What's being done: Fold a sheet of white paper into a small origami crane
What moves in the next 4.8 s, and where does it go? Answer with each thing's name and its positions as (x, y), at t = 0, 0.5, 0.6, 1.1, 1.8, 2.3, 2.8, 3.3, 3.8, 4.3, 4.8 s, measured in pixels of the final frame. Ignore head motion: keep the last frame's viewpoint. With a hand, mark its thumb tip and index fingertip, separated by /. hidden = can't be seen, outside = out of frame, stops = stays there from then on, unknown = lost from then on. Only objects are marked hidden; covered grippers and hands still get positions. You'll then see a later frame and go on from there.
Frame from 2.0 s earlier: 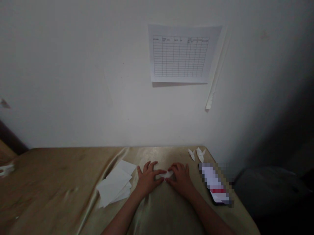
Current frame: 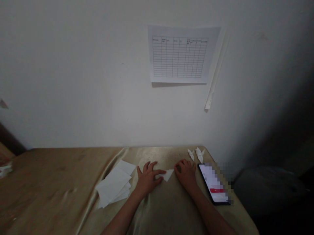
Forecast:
small folded white paper: (167, 174) (167, 175) (167, 175) (167, 175) (165, 175) (170, 163) (164, 168) (165, 168) (167, 172) stops
right hand: (177, 167)/(176, 167) (173, 172)/(174, 168) (172, 174)/(173, 169) (168, 181)/(170, 170) (169, 179)/(168, 171) (173, 169)/(174, 169) (168, 173)/(168, 172) stops

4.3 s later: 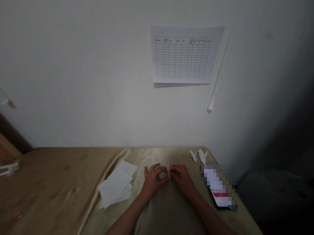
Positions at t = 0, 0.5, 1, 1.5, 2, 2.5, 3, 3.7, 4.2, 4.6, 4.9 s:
left hand: (168, 179)/(168, 173) (168, 178)/(167, 171) (163, 180)/(167, 168) (161, 181)/(168, 173) (166, 181)/(168, 177) (169, 183)/(169, 173) (168, 183)/(168, 171) (166, 183)/(167, 173) (165, 181)/(165, 176) (163, 181)/(163, 181) (164, 178)/(162, 178)
right hand: (171, 174)/(169, 172) (171, 174)/(169, 172) (174, 173)/(170, 167) (177, 178)/(170, 175) (176, 178)/(171, 177) (175, 176)/(172, 174) (174, 177)/(170, 173) (171, 176)/(168, 174) stops

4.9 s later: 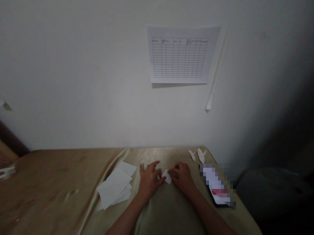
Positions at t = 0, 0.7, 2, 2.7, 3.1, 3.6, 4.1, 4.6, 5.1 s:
left hand: (163, 178)/(162, 178) (166, 178)/(167, 171) (165, 178)/(166, 171) (163, 179)/(166, 171) (160, 180)/(162, 178) (163, 178)/(165, 172) (164, 179)/(166, 170) (164, 181)/(166, 170) (163, 183)/(163, 178)
right hand: (171, 175)/(168, 172) (171, 174)/(168, 171) (173, 177)/(173, 175) (170, 177)/(168, 172) (170, 177)/(166, 170) (170, 178)/(167, 170) (171, 178)/(171, 174) (173, 175)/(175, 176) (174, 177)/(171, 172)

